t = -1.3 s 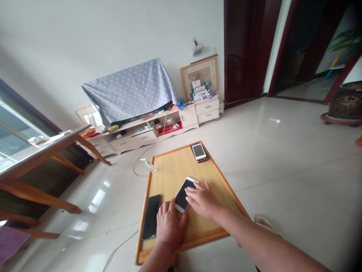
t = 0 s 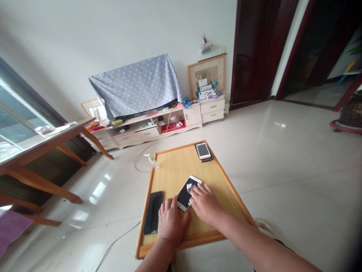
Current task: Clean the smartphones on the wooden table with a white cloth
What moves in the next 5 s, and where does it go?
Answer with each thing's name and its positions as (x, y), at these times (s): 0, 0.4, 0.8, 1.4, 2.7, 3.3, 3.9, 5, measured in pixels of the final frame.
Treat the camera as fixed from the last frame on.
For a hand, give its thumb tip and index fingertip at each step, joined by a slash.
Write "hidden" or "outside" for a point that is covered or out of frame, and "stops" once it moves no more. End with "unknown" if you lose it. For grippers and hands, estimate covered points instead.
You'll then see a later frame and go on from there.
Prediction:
white cleaning cloth: (191, 191) (190, 192) (192, 197) (191, 194) (186, 191) (181, 195) (177, 195) (178, 195)
right hand: (191, 199)/(188, 191) (194, 189)/(190, 183) (194, 194)/(194, 195) (197, 185)/(196, 186) (186, 204)/(184, 191) (186, 201)/(180, 191) (177, 207)/(172, 196) (178, 206)/(172, 196)

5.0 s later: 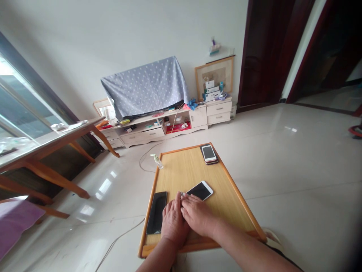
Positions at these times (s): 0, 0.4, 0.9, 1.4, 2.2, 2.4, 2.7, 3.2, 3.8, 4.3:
white cleaning cloth: (183, 196) (185, 198) (189, 189) (190, 189) (187, 196) (198, 186) (190, 195) (191, 196) (196, 196) (196, 197)
right hand: (183, 208)/(177, 198) (188, 205)/(183, 195) (191, 199)/(189, 189) (190, 198)/(188, 189) (189, 207)/(186, 194) (198, 194)/(196, 185) (192, 207)/(190, 195) (191, 211)/(191, 196) (198, 210)/(198, 196) (199, 211)/(196, 199)

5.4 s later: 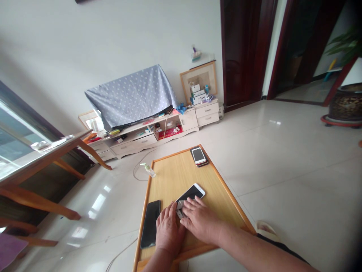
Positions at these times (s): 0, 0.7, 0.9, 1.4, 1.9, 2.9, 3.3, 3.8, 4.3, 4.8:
white cleaning cloth: (180, 206) (189, 190) (181, 199) (186, 192) (189, 187) (176, 197) (176, 202) (179, 207) (179, 201) (187, 192)
right hand: (182, 219)/(181, 207) (186, 202)/(188, 193) (180, 214)/(182, 198) (184, 204)/(186, 192) (188, 196)/(189, 187) (177, 208)/(176, 198) (173, 222)/(168, 206) (181, 220)/(177, 207) (180, 214)/(178, 201) (189, 202)/(187, 194)

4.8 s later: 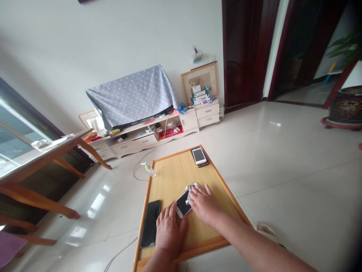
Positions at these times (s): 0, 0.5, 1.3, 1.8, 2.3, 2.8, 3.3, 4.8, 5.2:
white cleaning cloth: (188, 192) (186, 201) (189, 192) (191, 194) (188, 196) (186, 200) (184, 198) (186, 195) (187, 196)
right hand: (190, 202)/(188, 194) (190, 209)/(186, 207) (191, 203)/(189, 196) (193, 202)/(190, 199) (192, 204)/(188, 202) (190, 206)/(188, 207) (188, 208)/(185, 208) (188, 204)/(188, 204) (190, 204)/(189, 205)

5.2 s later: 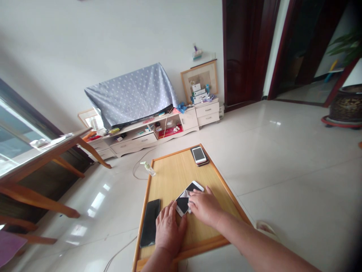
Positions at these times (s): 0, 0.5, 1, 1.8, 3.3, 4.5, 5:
white cleaning cloth: (186, 196) (186, 197) (185, 197) (190, 194) (193, 190) (179, 201) (192, 187)
right hand: (190, 203)/(188, 205) (189, 204)/(188, 206) (188, 206)/(186, 204) (191, 202)/(191, 202) (191, 203)/(191, 195) (184, 210)/(180, 199) (192, 195)/(191, 189)

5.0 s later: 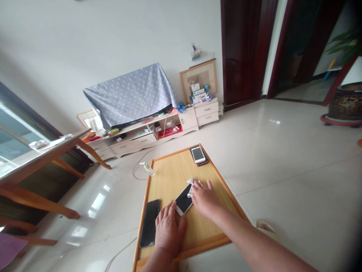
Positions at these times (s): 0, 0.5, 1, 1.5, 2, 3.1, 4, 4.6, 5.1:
white cleaning cloth: (191, 187) (177, 197) (179, 199) (189, 187) (192, 189) (183, 199) stops
right hand: (191, 194)/(190, 189) (179, 205)/(177, 200) (180, 210)/(179, 200) (186, 200)/(188, 195) (191, 197)/(192, 196) (184, 214)/(184, 206) (189, 207)/(187, 204) (189, 207)/(187, 203) (186, 215)/(185, 203)

